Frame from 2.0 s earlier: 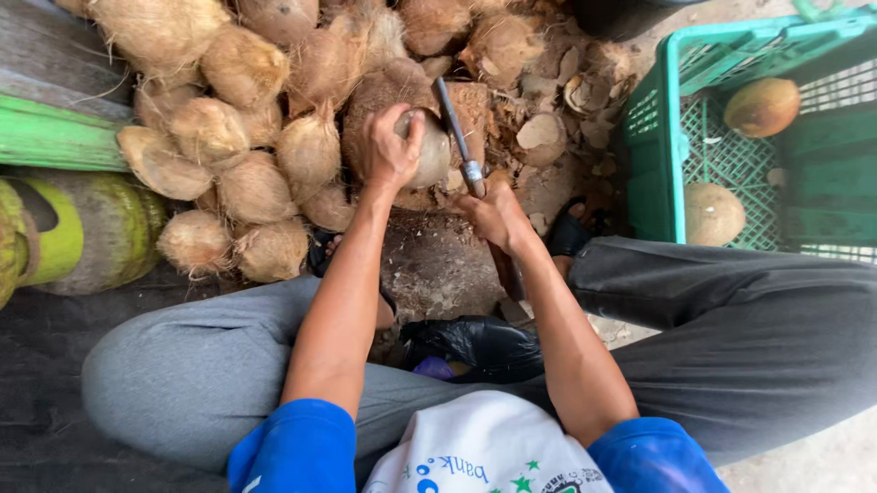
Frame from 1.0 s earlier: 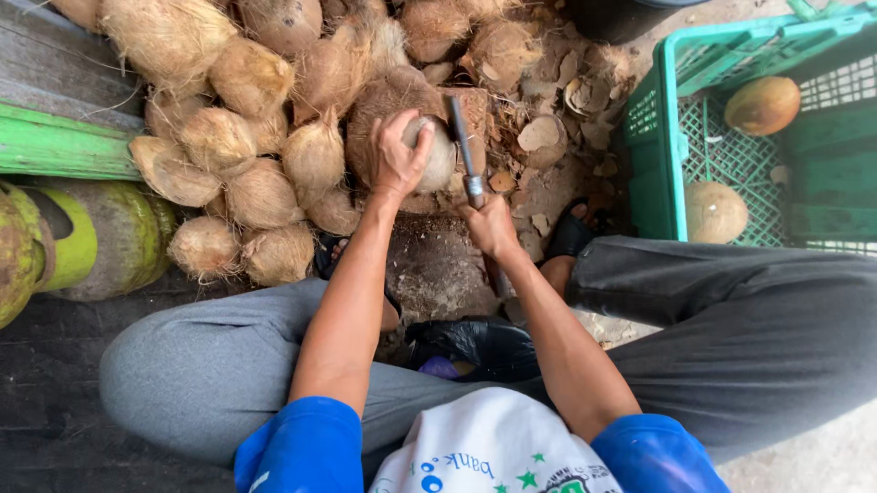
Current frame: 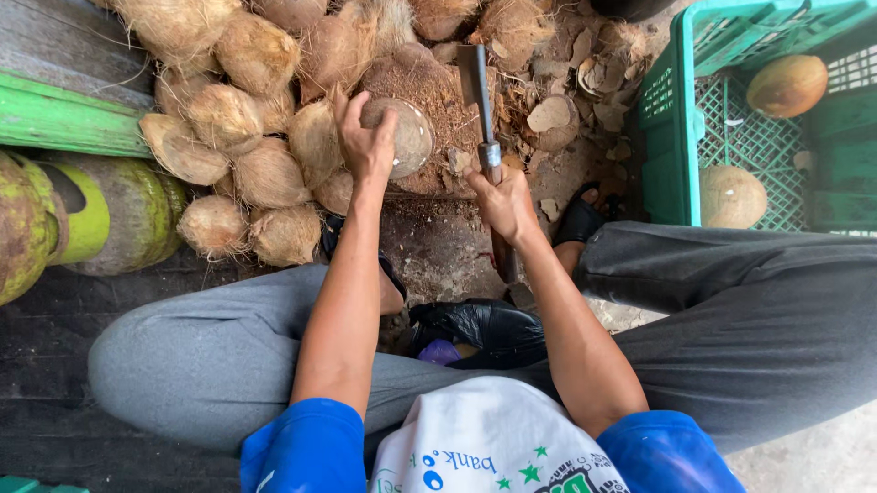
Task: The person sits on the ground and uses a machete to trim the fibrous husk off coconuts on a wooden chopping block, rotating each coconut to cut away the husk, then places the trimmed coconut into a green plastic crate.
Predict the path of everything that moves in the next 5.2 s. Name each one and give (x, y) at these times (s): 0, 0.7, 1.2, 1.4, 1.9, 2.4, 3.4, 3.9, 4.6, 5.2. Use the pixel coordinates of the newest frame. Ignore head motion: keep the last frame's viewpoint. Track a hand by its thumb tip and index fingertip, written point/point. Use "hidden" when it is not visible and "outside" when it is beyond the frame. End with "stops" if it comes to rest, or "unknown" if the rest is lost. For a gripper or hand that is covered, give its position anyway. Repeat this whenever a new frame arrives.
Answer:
machete with wooden handle: (489, 153) (461, 175) (461, 178) (472, 172) (466, 178) (488, 152) (488, 172) (469, 171) (466, 169) (462, 170)
left hand: (391, 112)/(369, 100) (399, 103)/(381, 104) (399, 106)/(381, 104) (395, 109)/(387, 106) (417, 99)/(385, 88) (405, 127)/(386, 99) (384, 104)/(390, 103) (386, 100)/(396, 109) (386, 106)/(396, 113) (422, 134)/(372, 114)
right hand: (468, 173)/(484, 192) (455, 194)/(461, 210) (457, 192)/(462, 204) (457, 188)/(470, 205) (459, 195)/(458, 200) (461, 169)/(477, 192) (470, 182)/(476, 187) (452, 176)/(464, 191) (455, 184)/(460, 195) (454, 188)/(461, 201)

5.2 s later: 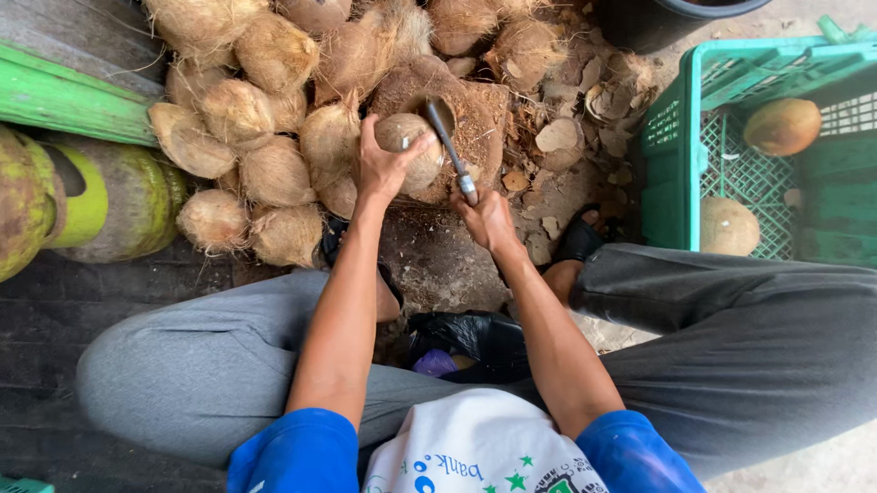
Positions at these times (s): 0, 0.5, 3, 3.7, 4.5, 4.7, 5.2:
machete with wooden handle: (465, 182) (450, 186) (478, 196) (468, 198) (523, 207) (488, 221) (538, 155)
smooth round pale coconut: (408, 151) (476, 118) (739, 141) stops
brown fibrous coconut with pointed tuft: hidden hidden hidden hidden hidden (376, 0) (418, 122)
large pale husked coconut: (206, 18) (206, 18) (227, 31) (216, 24) (198, 14) stops
left hand: (429, 144)/(380, 120) (452, 101)/(462, 72) (279, 60)/(208, 17) unknown
right hand: (456, 199)/(462, 212) (432, 194)/(442, 200) (465, 214)/(485, 224) (454, 216)/(471, 224) (506, 230)/(522, 236) (488, 243)/(507, 248) (514, 175)/(522, 186)

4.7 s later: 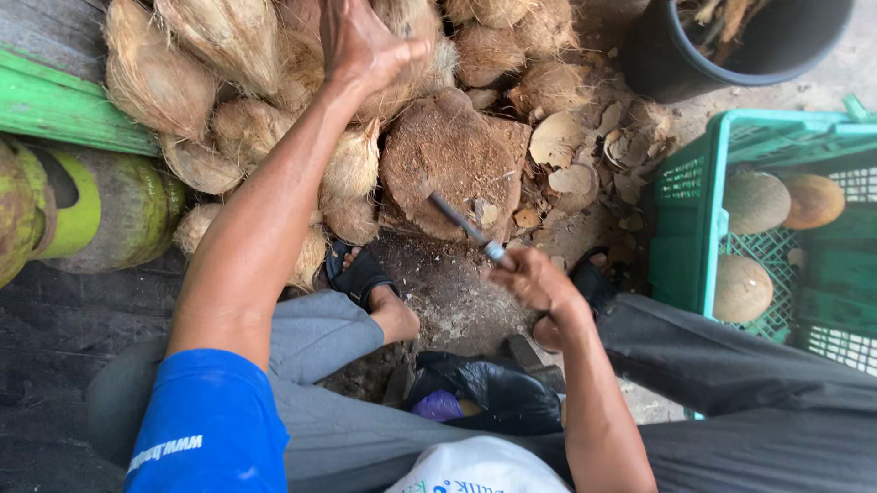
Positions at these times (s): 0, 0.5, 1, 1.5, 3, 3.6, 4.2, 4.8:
machete with wooden handle: (493, 251) (549, 189) (527, 185) (516, 196) (561, 190) (582, 205) (503, 210) (508, 217)
brown fibrous coconut with pointed tuft: (400, 21) (430, 144) (436, 149) (449, 145) (453, 157) (457, 161) (447, 160) (446, 152)
left hand: (423, 47)/outside (448, 183)/(436, 102) (424, 177)/(416, 104) (473, 172)/(432, 122) (430, 115)/(419, 116) (446, 119)/(437, 103) (444, 118)/(420, 86) (424, 122)/(414, 115)
right hand: (492, 273)/(510, 279) (525, 209)/(531, 220) (504, 212)/(511, 219) (499, 217)/(508, 224) (529, 200)/(533, 222) (530, 207)/(535, 228) (489, 230)/(498, 238) (500, 209)/(505, 225)

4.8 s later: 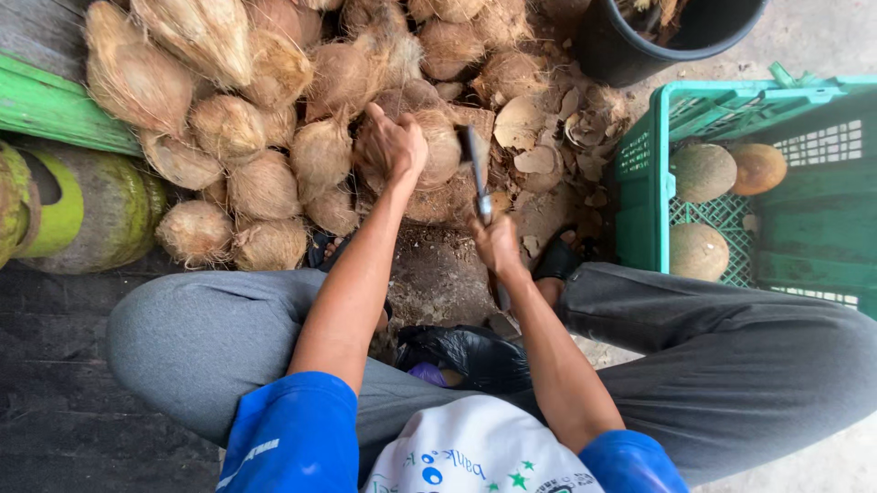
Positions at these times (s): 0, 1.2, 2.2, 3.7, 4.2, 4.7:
machete with wooden handle: (484, 204) (475, 209) (476, 163) (470, 168) (470, 168) (484, 154)
brown fibrous coconut with pointed tuft: (422, 148) (419, 158) (394, 162) (390, 151) (404, 156) (410, 149)
torn tuft of coconut husk: hidden hidden (431, 199) (606, 205) hidden hidden
left hand: (399, 120)/(388, 114) (398, 118)/(372, 90) (394, 171)/(379, 122) (403, 126)/(384, 127) (425, 141)/(390, 117) (425, 138)/(381, 130)
right hand: (475, 195)/(481, 211) (457, 218)/(466, 234) (463, 163)/(483, 143) (607, 190)/(591, 193) (632, 16)/outside (487, 184)/(507, 147)

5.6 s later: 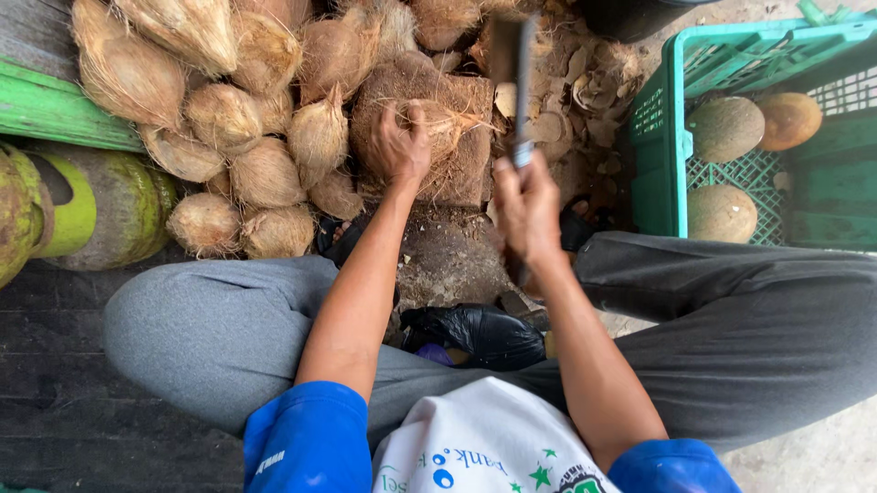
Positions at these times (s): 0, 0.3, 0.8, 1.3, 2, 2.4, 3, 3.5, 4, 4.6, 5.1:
machete with wooden handle: (522, 153) (541, 143) (559, 130) (555, 139) (474, 186) (472, 192) (506, 160) (491, 132) (461, 113) stops
brown fibrous coconut with pointed tuft: (422, 133) (421, 137) (415, 138) (415, 140) (410, 142) (404, 138) (415, 142) (404, 149) (411, 152) (406, 150) (409, 143)
small scraps of coconut husk: hidden hidden hidden hidden hidden hidden (465, 148) (465, 148) (465, 148) (453, 157) (491, 212)
left hand: (416, 103)/(391, 102) (415, 107)/(395, 101) (409, 113)/(394, 107) (409, 117)/(395, 110) (421, 111)/(379, 101) (386, 97)/(384, 115) (409, 107)/(405, 121) (379, 121)/(386, 117) (378, 128)/(389, 119) (370, 123)/(380, 116) (376, 117)/(389, 113)
right hand: (501, 163)/(503, 169) (513, 161)/(516, 181) (525, 157)/(524, 182) (519, 152)/(513, 185) (452, 201)/(464, 220) (459, 210)/(459, 212) (481, 181)/(490, 202) (488, 153)/(495, 163) (482, 138)/(474, 104) (468, 163)/(457, 154) (490, 221)/(485, 226)

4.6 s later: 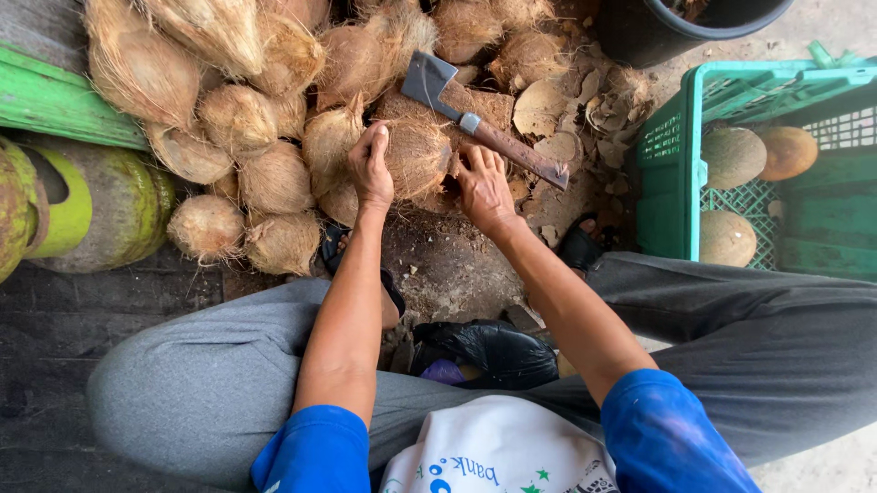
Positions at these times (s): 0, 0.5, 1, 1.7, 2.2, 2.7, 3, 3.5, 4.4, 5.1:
machete with wooden handle: (469, 123) (469, 123) (469, 123) (495, 116) (521, 171) (527, 185) (539, 168) (517, 182) (491, 183) (525, 172)
brown fibrous coconut with pointed tuft: (412, 157) (416, 150) (433, 150) (433, 147) (430, 141) (429, 147) stops
small scraps of coconut husk: (460, 167) (501, 226) hidden hidden hidden hidden hidden hidden hidden hidden
left hand: (378, 128)/(387, 121) (385, 123)/(397, 119) (429, 117)/(416, 116) (426, 115)/(414, 112) (417, 103)/(412, 113) (414, 111)/(413, 127) (412, 110)/(414, 128) (411, 111)/(410, 120) (421, 115)/(417, 127) (420, 116)/(416, 129)
right hand: (473, 174)/(462, 164) (497, 234)/(492, 239) (516, 143)/(535, 104) (506, 151)/(518, 119) (501, 198)/(508, 200) (500, 189)/(504, 209) (511, 187)/(512, 202) (495, 189)/(500, 200) (467, 199)/(476, 221) (494, 182)/(497, 211)

